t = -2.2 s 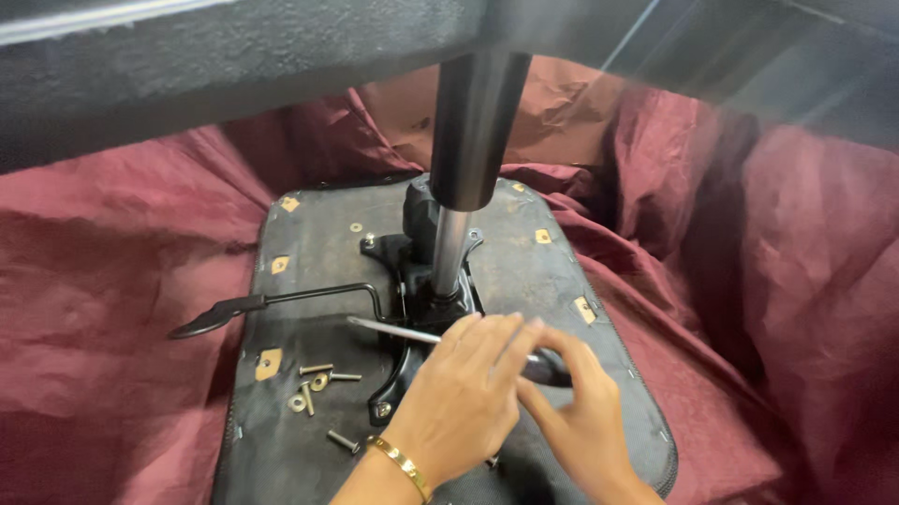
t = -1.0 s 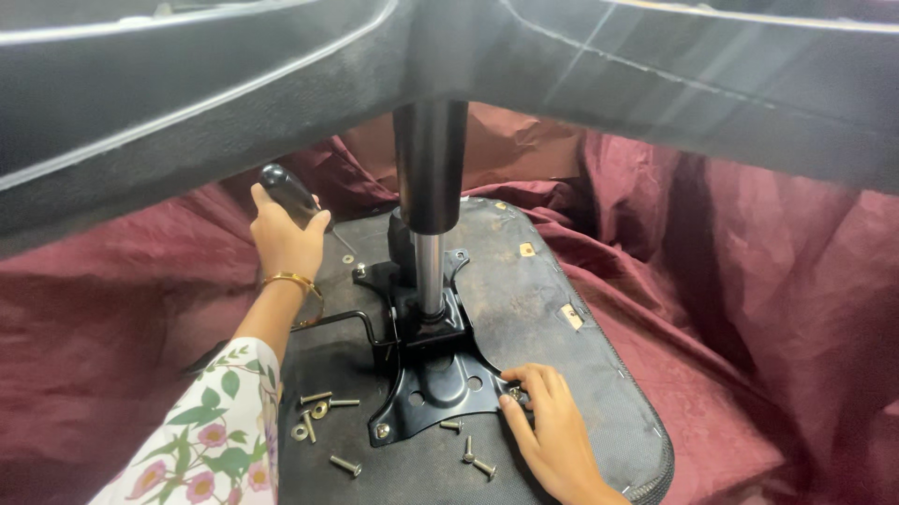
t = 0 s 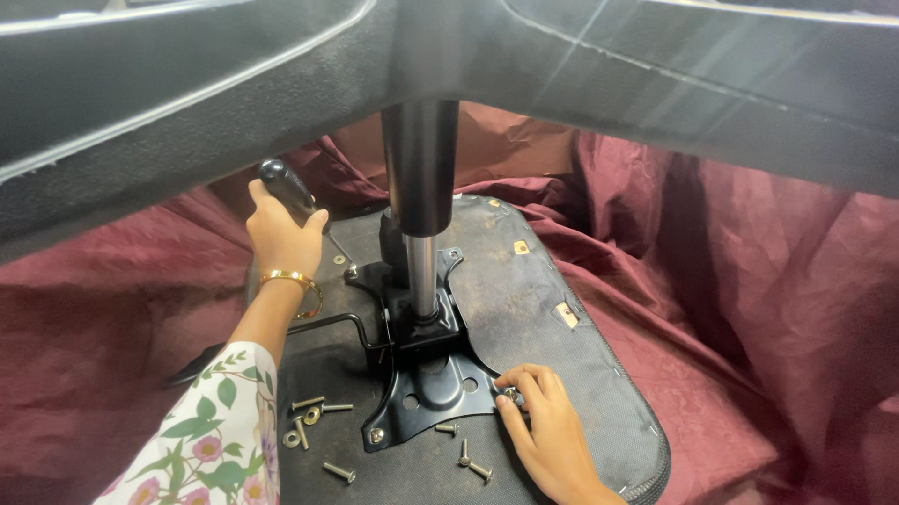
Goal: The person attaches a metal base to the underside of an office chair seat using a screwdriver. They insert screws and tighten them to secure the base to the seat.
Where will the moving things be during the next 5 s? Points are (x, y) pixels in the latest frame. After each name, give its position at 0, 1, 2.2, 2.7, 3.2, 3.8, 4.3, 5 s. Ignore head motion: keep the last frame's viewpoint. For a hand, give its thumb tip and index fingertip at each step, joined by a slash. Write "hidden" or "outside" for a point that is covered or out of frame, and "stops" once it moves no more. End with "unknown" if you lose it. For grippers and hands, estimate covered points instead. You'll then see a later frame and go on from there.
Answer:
black-handled screwdriver: (299, 205) (299, 206) (347, 219) (343, 218) (346, 219) (326, 195) (313, 200) (316, 207)
black star-shaped chair base with gas cylinder: (426, 63) (426, 63) (426, 63) (459, 71) (445, 69) (388, 50) (364, 45) (341, 48)
left hand: (322, 212)/(281, 187) (325, 213)/(280, 191) (353, 185)/(327, 197) (341, 178)/(325, 170) (346, 183)/(336, 172) (338, 187)/(306, 162) (322, 189)/(290, 168) (327, 204)/(302, 175)
right hand: (500, 401)/(501, 387) (502, 401)/(501, 388) (448, 134)/(487, 82) (427, 119)/(438, 95) (406, 118)/(421, 131) (382, 105)/(402, 107) (375, 90)/(405, 87) (285, 239)/(271, 185)

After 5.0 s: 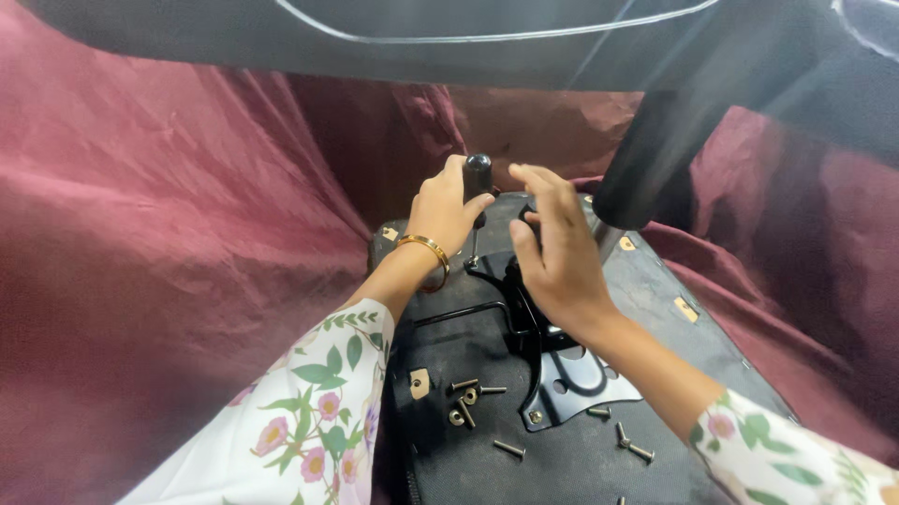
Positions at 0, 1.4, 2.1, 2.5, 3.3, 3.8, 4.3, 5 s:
right hand: (518, 224)/(515, 175) (470, 176)/(477, 153) (470, 189)/(457, 165) (462, 185)/(465, 159) (457, 175)/(443, 135) (453, 182)/(469, 148) (472, 171)/(467, 160) (468, 193)/(454, 135)

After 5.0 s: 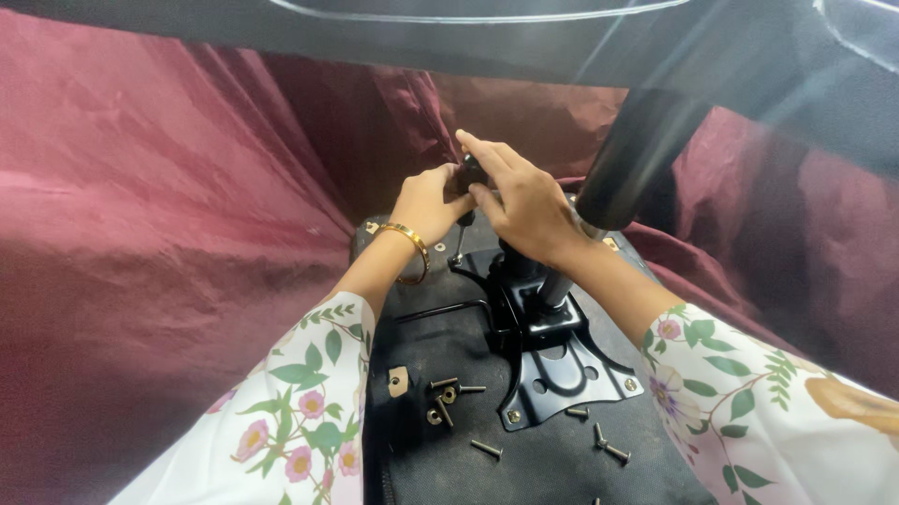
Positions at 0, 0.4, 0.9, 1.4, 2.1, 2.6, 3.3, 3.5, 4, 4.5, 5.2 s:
left hand: (477, 195)/(467, 174) (481, 203)/(468, 172) (482, 206)/(466, 163) (474, 197)/(468, 162) (476, 198)/(463, 148) (474, 188)/(462, 139) (478, 189)/(456, 132) (480, 199)/(459, 140) (477, 194)/(459, 149) (478, 187)/(466, 154) (495, 193)/(475, 139)
right hand: (473, 190)/(461, 131) (458, 192)/(480, 152) (466, 177)/(484, 137) (471, 191)/(459, 138) (470, 189)/(461, 146) (470, 171)/(463, 134) (470, 174)/(463, 142) (461, 178)/(477, 148) (477, 177)/(459, 148) (461, 175)/(472, 144) (474, 169)/(478, 144)

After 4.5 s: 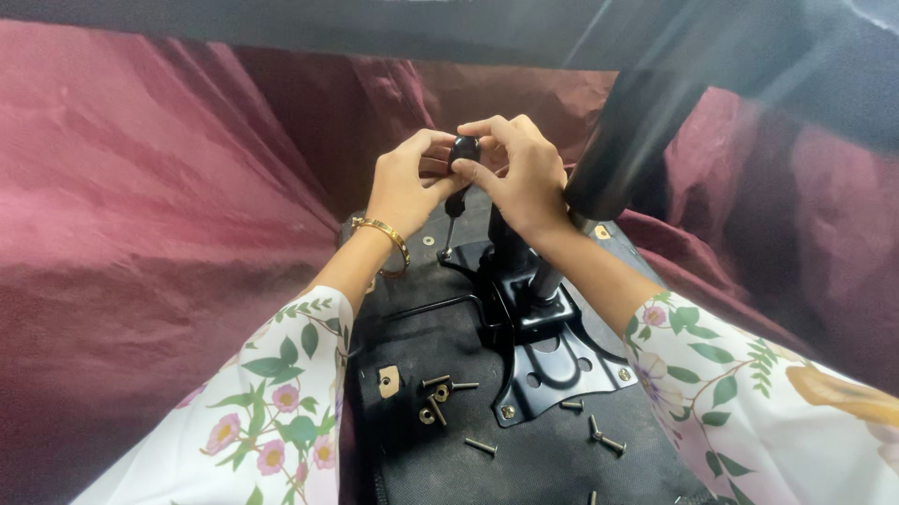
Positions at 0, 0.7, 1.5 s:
left hand: (470, 175)/(457, 141) (488, 181)/(466, 125) (468, 172)/(455, 136)

